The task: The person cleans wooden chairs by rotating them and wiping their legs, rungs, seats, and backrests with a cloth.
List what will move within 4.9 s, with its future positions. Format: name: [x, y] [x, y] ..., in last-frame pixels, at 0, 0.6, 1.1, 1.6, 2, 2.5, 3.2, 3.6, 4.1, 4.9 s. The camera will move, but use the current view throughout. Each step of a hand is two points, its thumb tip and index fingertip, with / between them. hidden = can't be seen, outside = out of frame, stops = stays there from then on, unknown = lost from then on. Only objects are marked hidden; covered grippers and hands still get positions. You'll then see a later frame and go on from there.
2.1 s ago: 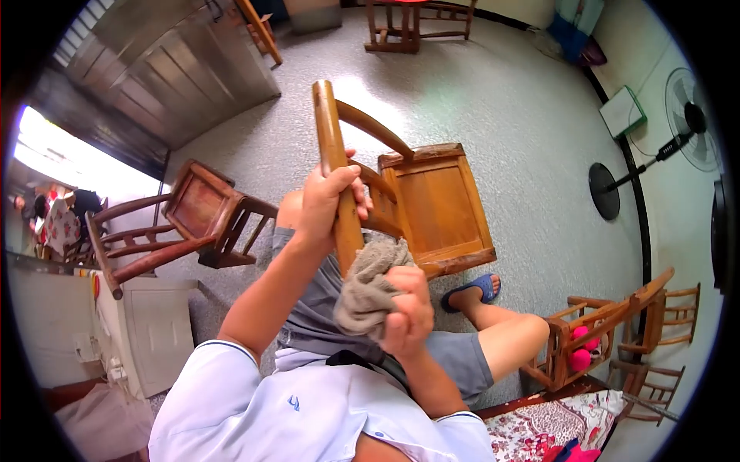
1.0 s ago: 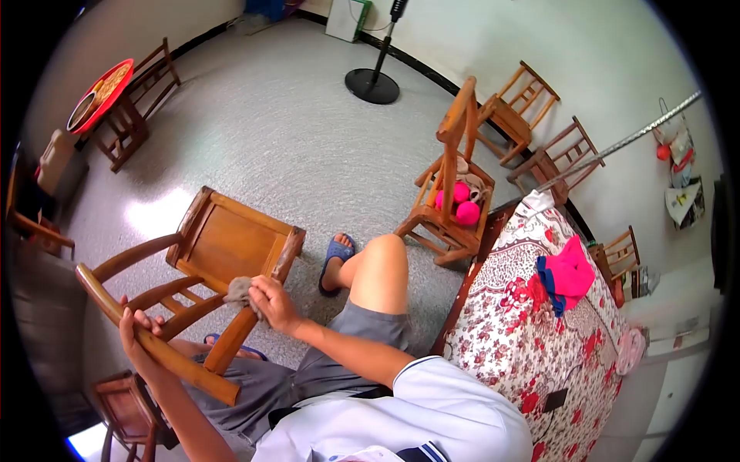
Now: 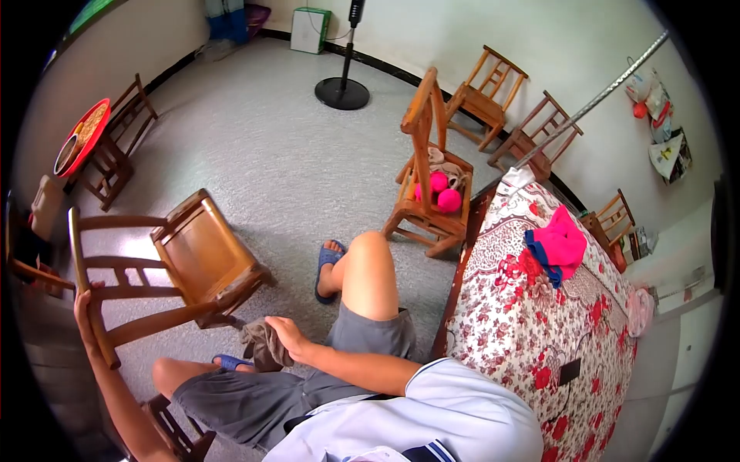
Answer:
wooden chair with smooth brown seat: [171, 271] [120, 337] stops
grey-brown wiping rag: [264, 344] [258, 329] [226, 334] [247, 357] [256, 348] [203, 320] [206, 288] [206, 295] [217, 286] [203, 299]
wooden chair with worn seat patch: [430, 179] [430, 179] [430, 179] [430, 179] [393, 174] [284, 204] [268, 210] stops
pink yarn ball: [449, 200] [449, 200] [449, 200] [449, 200] [449, 200] [449, 200] [309, 233] [448, 225] [553, 302] [548, 281]
left hand: [84, 293]/[93, 283] [69, 390]/[72, 381] [237, 340]/[231, 325] [241, 356]/[238, 341] [250, 341]/[248, 327] [185, 315]/[185, 301] [188, 271]/[195, 270] [195, 297]/[188, 275] [200, 266]/[203, 266] [187, 311]/[183, 281]
right hand: [266, 318]/[259, 325] [265, 306]/[254, 311] [235, 328]/[220, 325] [400, 154]/[424, 138] [358, 149]/[363, 147] [210, 236]/[222, 219] [306, 236]/[315, 218] [449, 228]/[464, 211] [553, 292]/[566, 295] [540, 278]/[551, 271]

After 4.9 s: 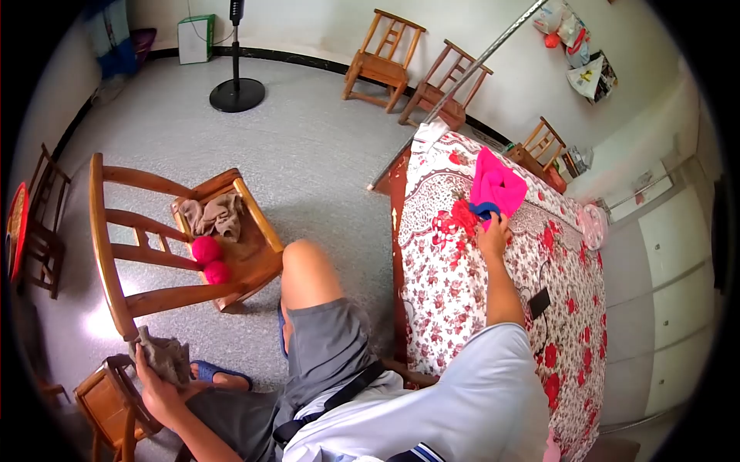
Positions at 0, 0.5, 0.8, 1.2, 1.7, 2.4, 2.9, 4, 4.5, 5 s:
grey-brown wiping rag: [163, 358] [167, 357] [167, 351] [165, 354] [172, 350] [169, 350] [176, 344] [173, 346] [170, 355] [194, 357]
pink yarn ball: [489, 225] [514, 270] [509, 264] [512, 267] [517, 272] stops
pair of pink yarn balls: [210, 260] [210, 260] [210, 260] [210, 260] [210, 260] [206, 250] [423, 215] [528, 291] stops
pink and blue knitted garment: [495, 187] [514, 221] [514, 219] [514, 218] [507, 223] stops
crumpled beige cloth: [213, 216] [213, 216] [213, 216] [213, 216] [213, 216] [213, 216] [213, 216] [213, 216] [205, 226] [242, 327]
left hand: [155, 375]/[139, 348] [157, 369]/[142, 345] [154, 366]/[143, 340] [155, 373]/[142, 344] [145, 335]/[149, 334] [146, 335]/[148, 332] [152, 331]/[160, 325] [153, 331]/[156, 329] [147, 339]/[148, 335] [183, 345]/[187, 336]
right hand: [480, 225]/[489, 215] [518, 259]/[528, 263] [510, 257]/[520, 253] [517, 253]/[527, 251] [295, 218]/[293, 197] [208, 265]/[208, 233] [410, 219]/[430, 198] [431, 194]/[442, 178] [219, 253]/[218, 224] [248, 326]/[235, 321]

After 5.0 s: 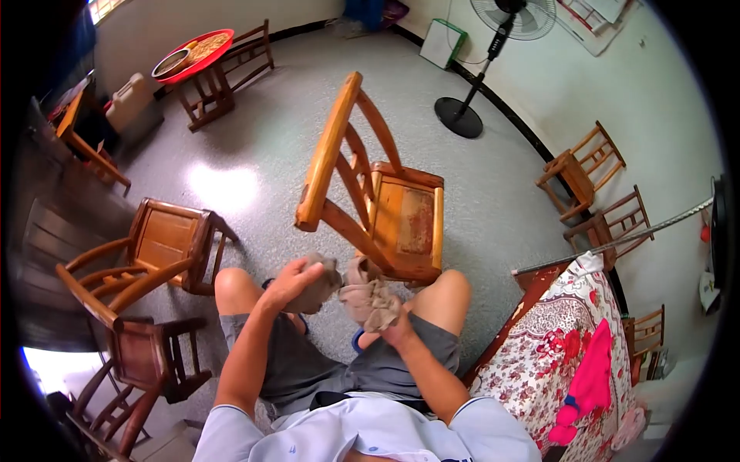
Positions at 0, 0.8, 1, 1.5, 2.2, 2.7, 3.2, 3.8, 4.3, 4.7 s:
grey-brown wiping rag: [316, 284] [170, 249] [125, 256] [348, 298] [286, 201] [276, 207] [272, 267] [294, 344] [232, 163] [239, 164]
wooden chair with worn seat patch: [376, 208] [376, 208] [376, 208] [376, 208] [376, 205] [375, 204] [352, 224] [345, 233] [340, 245] [340, 248]
crumpled beige cloth: [370, 297] [228, 247] [175, 241] [159, 255] stops
left hand: [321, 269]/[324, 265] [174, 249]/[187, 232] [131, 256]/[143, 234] [350, 331]/[334, 292] [279, 217]/[288, 194] [298, 216]/[297, 195] [328, 267]/[350, 284] [348, 290]/[363, 312] [364, 296]/[372, 320] [363, 298]/[373, 327]
right hand: [377, 300]/[369, 288] [342, 308]/[334, 306] [350, 319]/[344, 316] [360, 308]/[350, 288] [299, 204]/[300, 187] [288, 194]/[289, 186] [282, 242]/[272, 235] [302, 344]/[299, 328] [233, 148]/[229, 153] [252, 140]/[239, 151]

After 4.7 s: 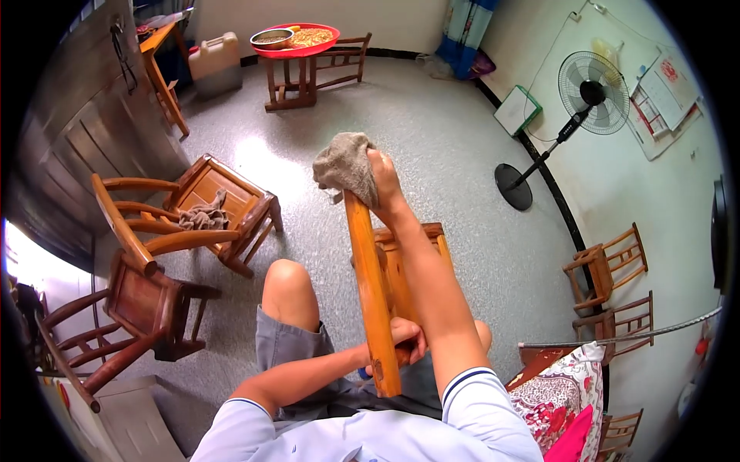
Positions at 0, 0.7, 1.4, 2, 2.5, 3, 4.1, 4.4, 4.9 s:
grey-brown wiping rag: [346, 166] [372, 176] [392, 241] [362, 271] [381, 282] [375, 315] [415, 286] [384, 288] [388, 290]
wooden chair with worn seat patch: [388, 275] [378, 273] [377, 284] [383, 281] [373, 286] [378, 281] [369, 290] [366, 280] [361, 281]
left hand: [418, 327]/[417, 354] [424, 348]/[423, 369] [424, 350]/[421, 372] [421, 348]/[420, 370] [416, 342]/[419, 365] [413, 337]/[417, 361] [396, 351]/[406, 355] [348, 332]/[355, 325] [375, 293]/[381, 289]
right hand: [368, 150]/[348, 155] [376, 173]/[370, 165] [398, 249]/[399, 243] [380, 284]/[375, 260] [391, 281]/[385, 274] [389, 339]/[381, 313] [423, 298]/[423, 279] [392, 299]/[389, 290] [391, 298]/[380, 297]

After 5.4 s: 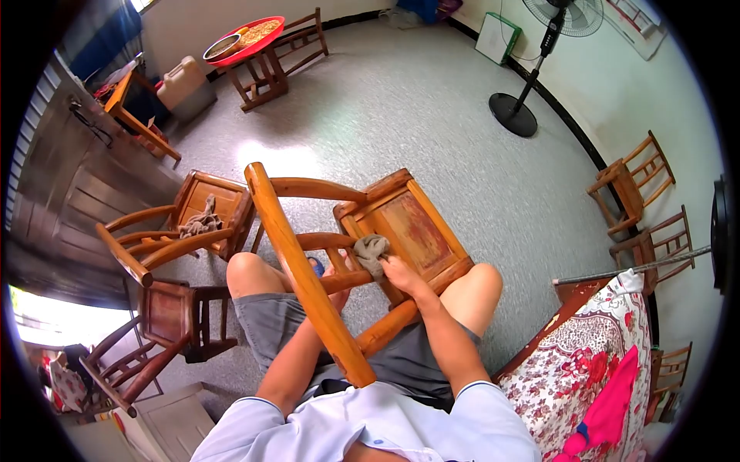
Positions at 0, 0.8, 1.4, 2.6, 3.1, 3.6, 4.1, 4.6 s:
grey-brown wiping rag: [370, 253] [298, 246] hidden [370, 283] [372, 332] [358, 326] [386, 289] [396, 321]
left hand: [346, 254]/[359, 248] [270, 259]/[297, 245] [322, 238]/[332, 230] [375, 288]/[382, 281] [337, 324]/[358, 318] [341, 306]/[369, 312] [405, 296]/[413, 285] [392, 334]/[396, 332]
right hand: [375, 261]/[374, 260] [377, 255]/[373, 254] [382, 248]/[376, 248] [400, 242]/[394, 238] [405, 242]/[400, 237] [401, 242]/[396, 237] [402, 243]/[397, 238] [406, 243]/[402, 237]

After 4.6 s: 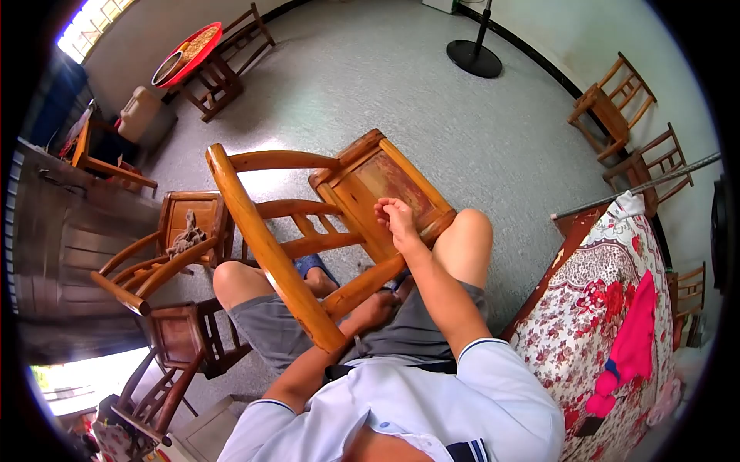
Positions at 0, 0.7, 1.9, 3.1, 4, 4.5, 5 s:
grey-brown wiping rag: [393, 289] [370, 246] [361, 212] [332, 215] [328, 224] [352, 173] [358, 216]
wooden chair with worn seat patch: [340, 217] [336, 215] [308, 185] [298, 188] [298, 187] [303, 188] [304, 189]
left hand: [392, 302]/[396, 299] [354, 255]/[365, 235] [227, 256]/[218, 229] [202, 239]/[190, 220] stops
right hand: [385, 206]/[380, 202] [375, 238]/[369, 232] [372, 237]/[365, 225] [344, 228]/[338, 217] [346, 251]/[337, 241] [375, 177]/[364, 162] [370, 255]/[370, 233]

